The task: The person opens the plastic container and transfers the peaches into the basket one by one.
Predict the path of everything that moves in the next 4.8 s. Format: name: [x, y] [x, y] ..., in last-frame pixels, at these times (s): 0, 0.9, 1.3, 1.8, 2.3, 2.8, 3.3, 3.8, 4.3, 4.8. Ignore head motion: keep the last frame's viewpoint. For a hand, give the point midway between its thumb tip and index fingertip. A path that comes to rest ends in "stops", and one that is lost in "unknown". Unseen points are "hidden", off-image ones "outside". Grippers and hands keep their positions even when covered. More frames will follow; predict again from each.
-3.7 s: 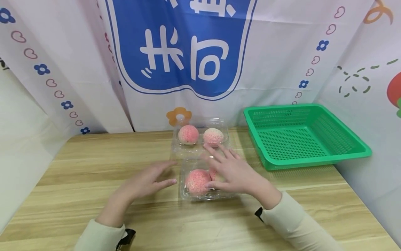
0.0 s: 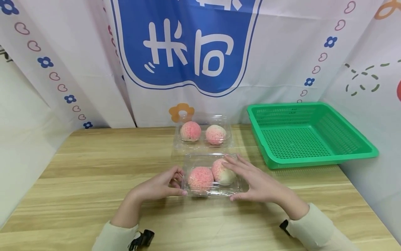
right hand: [221, 179] [224, 178] [224, 178] [223, 174] [225, 170] [228, 152] [230, 135] [228, 129] [235, 127] [245, 134]

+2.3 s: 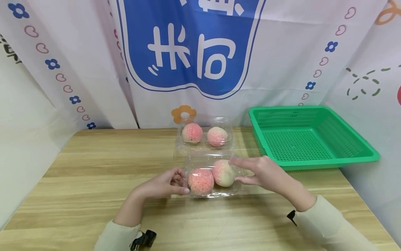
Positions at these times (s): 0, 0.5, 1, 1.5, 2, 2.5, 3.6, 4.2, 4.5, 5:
right hand: [226, 171] [229, 153] [231, 137] [229, 131] [236, 129] [246, 136] [214, 170] [214, 177] stops

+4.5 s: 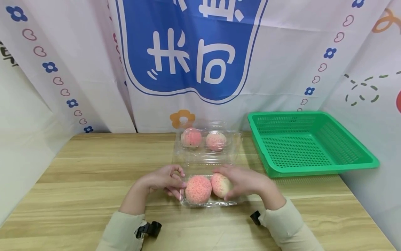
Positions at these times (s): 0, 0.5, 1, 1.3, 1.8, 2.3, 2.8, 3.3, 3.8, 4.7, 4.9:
pale yellow and pink peach: [222, 185] [223, 185] [224, 180] [225, 178] [228, 173] [235, 165] [243, 159] [262, 152] [277, 144] [284, 145] [282, 147]
right hand: [213, 184] [214, 184] [215, 180] [216, 177] [218, 172] [225, 166] [234, 161] [252, 153] [267, 143] [274, 143] [272, 145]

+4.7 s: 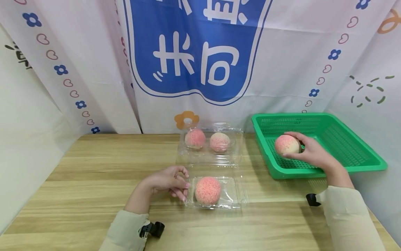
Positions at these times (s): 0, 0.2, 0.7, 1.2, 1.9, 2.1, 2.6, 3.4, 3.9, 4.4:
pale yellow and pink peach: [288, 146] [286, 148] [282, 153] [282, 156] [283, 157] stops
right hand: [278, 145] [276, 146] [273, 151] [272, 154] [271, 156] [271, 155] [273, 149] [268, 131] [237, 142] [211, 164]

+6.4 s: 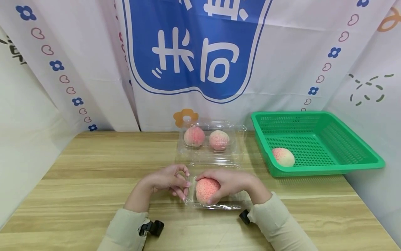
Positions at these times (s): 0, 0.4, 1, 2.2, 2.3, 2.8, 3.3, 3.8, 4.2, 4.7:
clear plastic clamshell container: [215, 181] [215, 181] [215, 181] [215, 182] [215, 182] [216, 183] [214, 180] [206, 177] [185, 175] [168, 175]
pink peach: [208, 190] [208, 189] [212, 184] [227, 171] [228, 170] [233, 166] [242, 159] [258, 155] [273, 152] [296, 146]
left hand: [185, 181] [185, 181] [185, 181] [185, 182] [185, 182] [185, 180] [184, 176] [173, 175] [152, 173] [134, 173]
right hand: [197, 191] [197, 190] [201, 185] [215, 171] [216, 170] [221, 165] [230, 159] [246, 154] [262, 150] [285, 143]

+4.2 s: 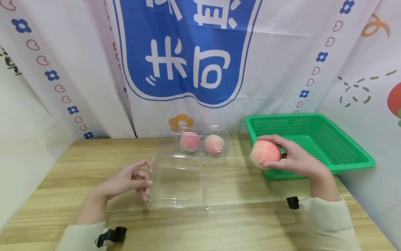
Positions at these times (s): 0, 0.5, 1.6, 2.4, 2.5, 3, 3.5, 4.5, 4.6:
clear plastic clamshell container: [180, 180] [163, 180] hidden [127, 168] [127, 168] [124, 167] [120, 170] [115, 174] [115, 174]
pink peach: [266, 154] [288, 148] [305, 147] [301, 155] [301, 155] [299, 158] stops
left hand: [147, 179] [129, 179] unknown
right hand: [255, 153] [278, 145] [296, 142] [289, 151] [288, 152] [287, 154] [285, 157] [288, 149] [289, 146]

